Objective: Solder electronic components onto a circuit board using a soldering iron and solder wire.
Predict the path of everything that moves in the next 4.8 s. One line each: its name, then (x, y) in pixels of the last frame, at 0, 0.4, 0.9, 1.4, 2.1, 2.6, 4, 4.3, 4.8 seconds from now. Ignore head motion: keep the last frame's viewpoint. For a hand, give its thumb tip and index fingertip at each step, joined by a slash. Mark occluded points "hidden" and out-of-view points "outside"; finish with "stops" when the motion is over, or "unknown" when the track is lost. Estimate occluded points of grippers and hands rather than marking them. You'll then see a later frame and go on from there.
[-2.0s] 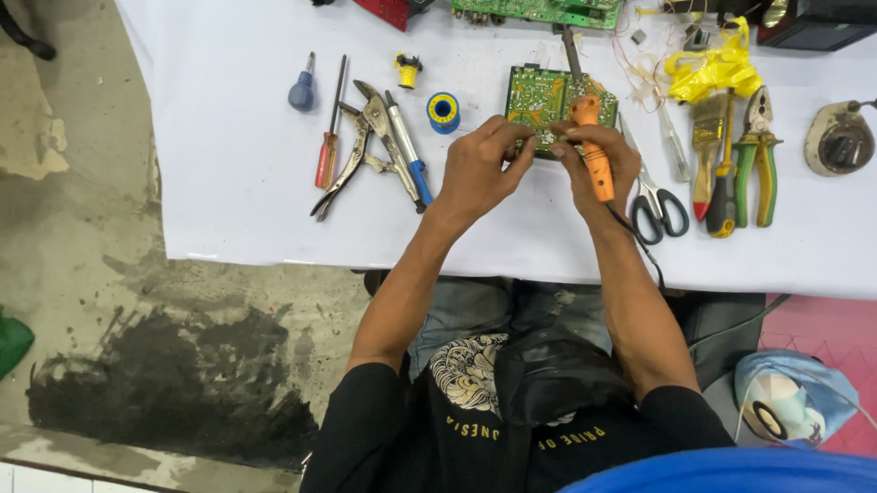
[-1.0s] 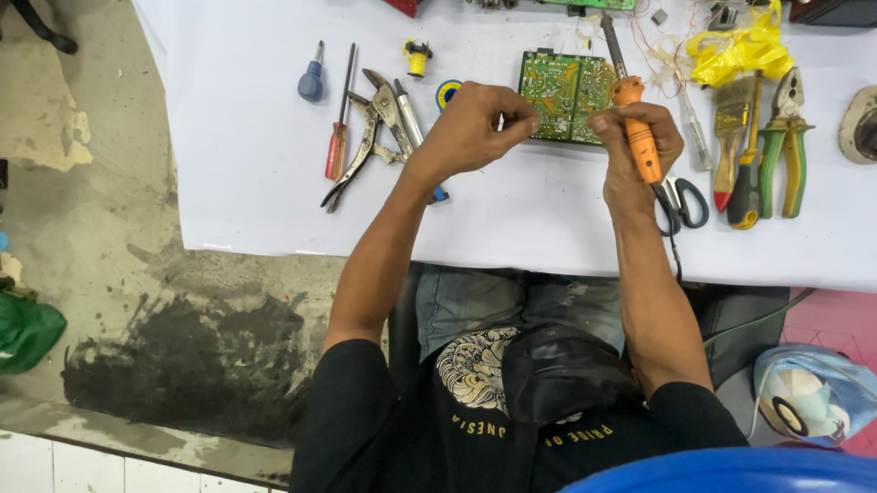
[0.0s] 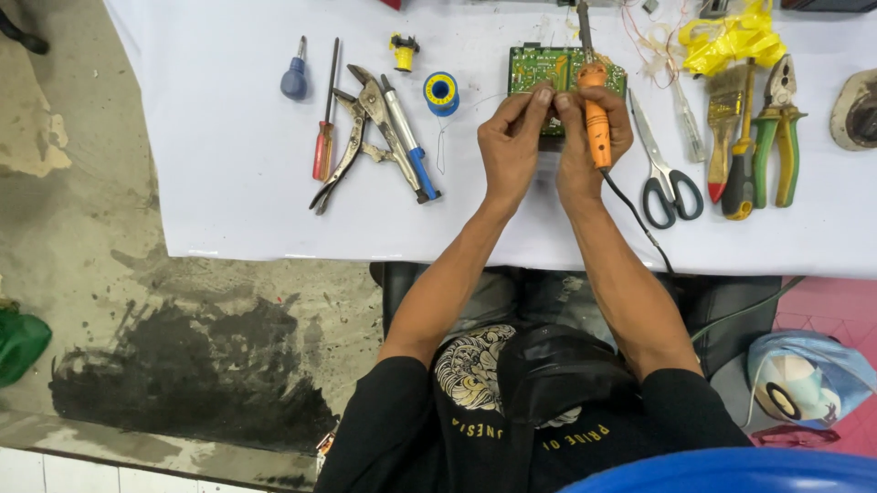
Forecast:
orange-handled soldering iron: (593, 95) (604, 88) (599, 93) (599, 87) (652, 114) (624, 74) (690, 119) (722, 123) (746, 73)
thin strand of solder wire: (466, 108) (470, 121) (468, 118) (467, 109) (476, 120) (486, 107) (492, 84) (488, 92) (486, 91)
left hand: (546, 96)/(548, 84) (549, 91)/(553, 89) (544, 87)/(550, 84) (546, 89)/(552, 91) (540, 94)/(538, 84) (547, 87)/(549, 72) (558, 62)/(562, 57) stops
right hand: (564, 96)/(581, 95) (576, 91)/(595, 88) (558, 100)/(577, 91) (571, 93)/(573, 97) (647, 135)/(658, 100) (604, 87)/(621, 66) (653, 142)/(670, 115) (695, 143)/(697, 121) (724, 59)/(749, 30)

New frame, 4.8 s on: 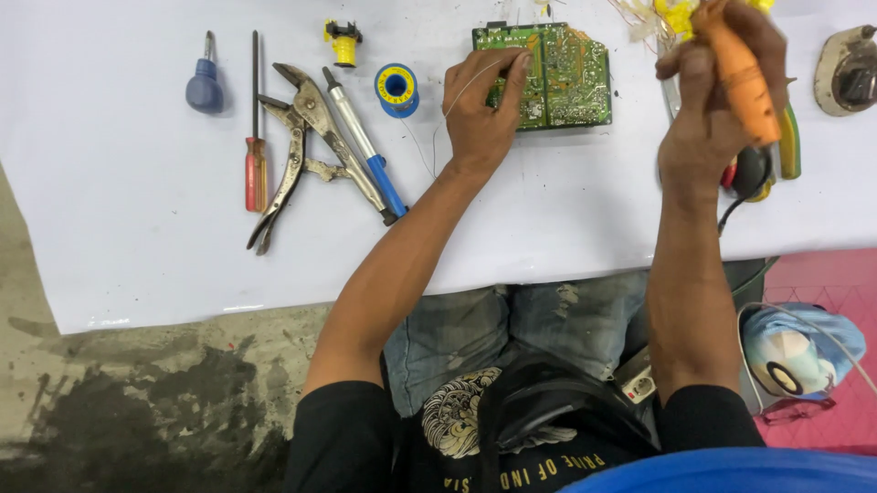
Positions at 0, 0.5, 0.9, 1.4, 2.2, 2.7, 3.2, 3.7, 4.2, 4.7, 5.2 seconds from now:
orange-handled soldering iron: (730, 58) (703, 13) (660, 37) (651, 50) (630, 64) (628, 64) (621, 69) (615, 70) (618, 64) (641, 54) (634, 63)
left hand: (529, 60)/(530, 54) (518, 57)/(521, 49) (517, 56)/(518, 45) (517, 58)/(519, 43) (515, 57)/(517, 44) (514, 57)/(514, 45) (516, 59)/(514, 44) (515, 61)/(513, 48) (519, 63)/(519, 54) (521, 59)/(521, 51) (512, 56)/(511, 48)
right hand: (708, 45)/(730, 14) (732, 13)/(693, 3) (690, 26)/(643, 26) (678, 38)/(646, 42) (655, 47)/(629, 49) (648, 50)/(625, 49) (637, 57)/(619, 53) (635, 57)/(616, 56) (635, 53)/(617, 51) (661, 51)/(640, 37) (657, 55)/(636, 46)

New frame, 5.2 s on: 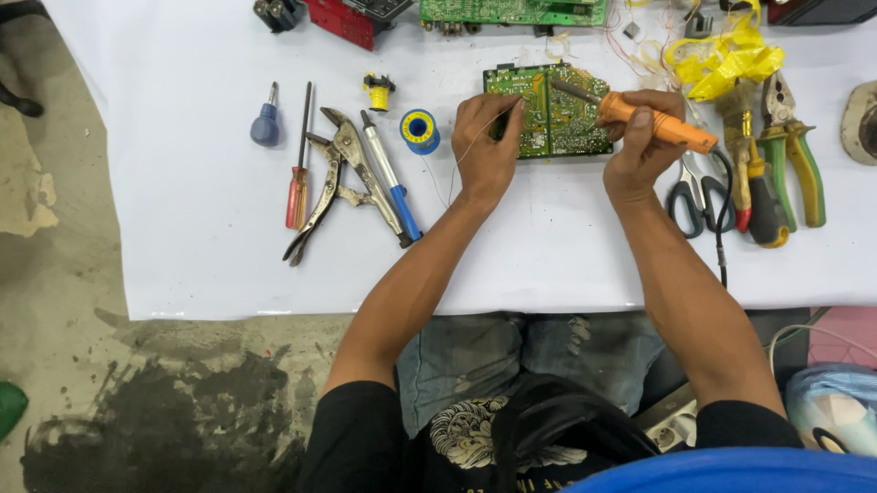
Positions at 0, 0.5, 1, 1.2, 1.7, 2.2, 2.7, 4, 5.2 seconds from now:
right hand: (647, 107)/(631, 98) (620, 101)/(604, 92) (629, 96)/(610, 89) (626, 100)/(608, 95) (622, 105)/(607, 97) (624, 110)/(609, 102) (624, 109)/(610, 101) (630, 105)/(617, 98) (632, 111)/(621, 104)

